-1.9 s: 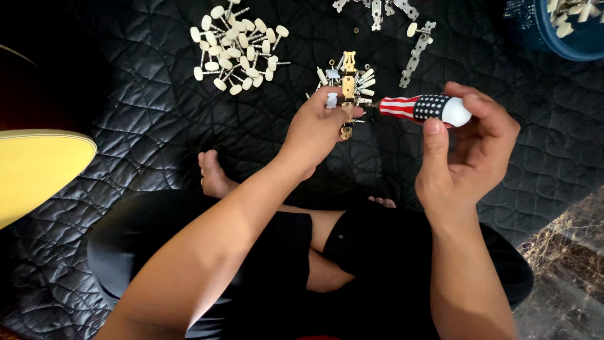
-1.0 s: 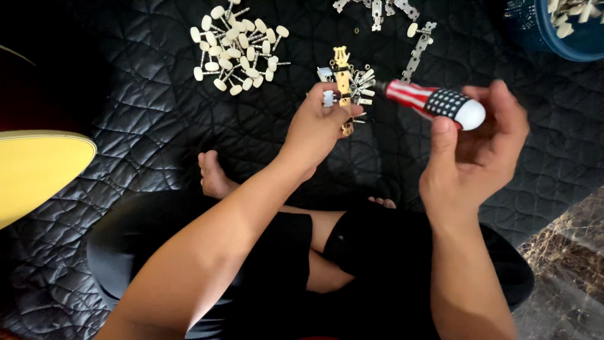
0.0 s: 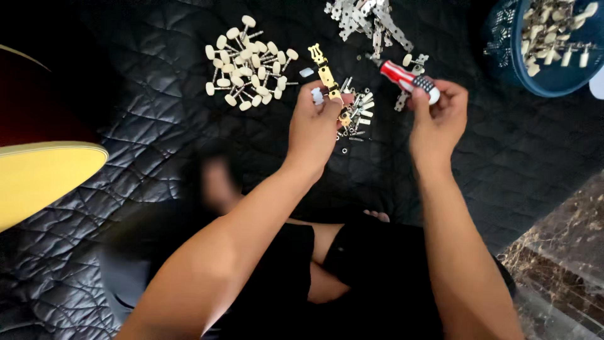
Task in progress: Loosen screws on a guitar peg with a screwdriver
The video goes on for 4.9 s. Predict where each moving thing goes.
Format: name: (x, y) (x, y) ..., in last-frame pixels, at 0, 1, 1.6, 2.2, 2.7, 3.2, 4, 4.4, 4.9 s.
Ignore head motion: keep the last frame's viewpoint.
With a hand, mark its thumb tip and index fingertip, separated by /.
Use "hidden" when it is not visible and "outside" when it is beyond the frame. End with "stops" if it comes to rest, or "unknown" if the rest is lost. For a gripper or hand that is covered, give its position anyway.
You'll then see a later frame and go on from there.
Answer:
screwdriver with American flag handle: (405, 79) (433, 103) (391, 138) (380, 151) (377, 151) (376, 152) (365, 158) (362, 151) (372, 155)
gold guitar tuning peg assembly with white knobs: (329, 85) (326, 65) (321, 68) (319, 67) (322, 69) (317, 80) (321, 99) stops
left hand: (337, 103)/(329, 86) (335, 82)/(338, 74) (332, 79)/(333, 72) (332, 80)/(333, 73) (335, 81)/(337, 73) (345, 87)/(342, 79) (341, 82)/(357, 94) (336, 85)/(351, 96) (345, 84)/(357, 100)
right hand: (417, 88)/(437, 85) (457, 115)/(476, 105) (399, 170)/(411, 136) (382, 176)/(387, 141) (379, 170)/(383, 135) (381, 167)/(381, 140) (373, 158)/(368, 137) (365, 160)/(365, 136) (366, 158)/(361, 139)

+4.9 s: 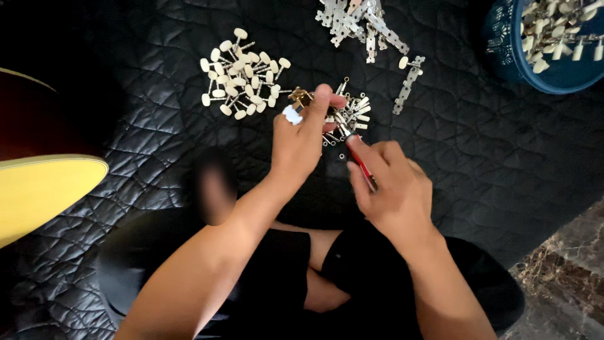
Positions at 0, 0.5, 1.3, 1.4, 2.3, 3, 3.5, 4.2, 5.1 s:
screwdriver with American flag handle: (360, 158) (400, 135) (400, 138) (399, 135) (397, 131) (397, 136) (397, 131) (397, 129) (393, 128)
gold guitar tuning peg assembly with white knobs: (308, 103) (325, 111) (326, 114) (326, 114) (324, 113) stops
left hand: (327, 87)/(343, 102) (324, 93)/(353, 113) (325, 96)/(355, 116) (325, 98)/(354, 117) (322, 97)/(350, 113) (321, 96)/(350, 114) (320, 94)/(350, 112) (319, 94)/(348, 111) (317, 94)/(346, 109)
right hand: (354, 161)/(348, 141) (400, 147)/(438, 123) (431, 151)/(445, 140) (434, 153)/(446, 134) (435, 145)/(437, 135) (420, 145)/(439, 145) (431, 145)/(441, 126) (438, 140)/(444, 129) (419, 144)/(440, 127)

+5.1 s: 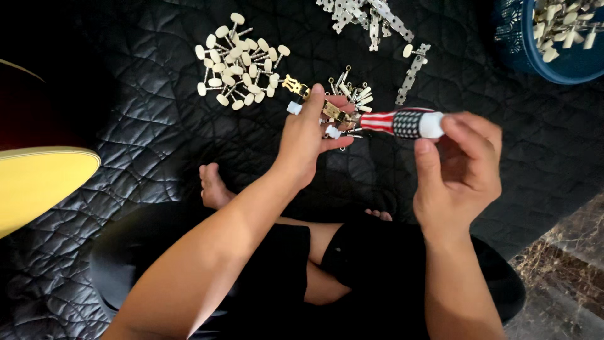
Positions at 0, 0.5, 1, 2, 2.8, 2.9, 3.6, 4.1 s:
right hand: (424, 140)/(448, 122) (429, 142)/(452, 129) (429, 141)/(446, 133) (435, 147)/(446, 126) (423, 144)/(439, 125) (425, 140)/(433, 127) (424, 141)/(440, 122) (421, 138)/(436, 119)

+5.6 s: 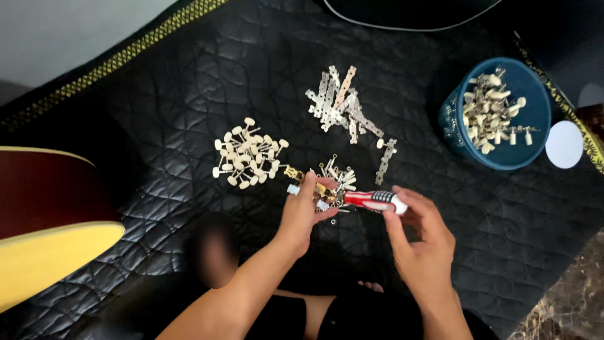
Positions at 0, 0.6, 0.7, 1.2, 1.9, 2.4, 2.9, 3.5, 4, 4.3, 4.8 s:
screwdriver with American flag handle: (371, 200) (367, 207) (368, 204) (364, 200) (371, 204) (376, 199) (375, 200) (378, 198) (386, 206) stops
left hand: (309, 172)/(335, 188) (309, 177)/(330, 188) (310, 177)/(332, 189) (307, 173)/(331, 187) (309, 168)/(333, 182) (307, 169)/(331, 177) (310, 170)/(334, 180) (313, 171)/(336, 182) (313, 171)/(336, 181) (311, 173)/(334, 183) (322, 183)/(333, 185)
right hand: (390, 214)/(399, 195) (379, 219)/(388, 198) (384, 218)/(392, 195) (382, 220)/(385, 198) (380, 214)/(385, 202) (387, 215)/(404, 193) (390, 212)/(402, 197) (397, 215)/(411, 196) (391, 216)/(407, 198) (394, 216)/(409, 198) (389, 214)/(402, 195)

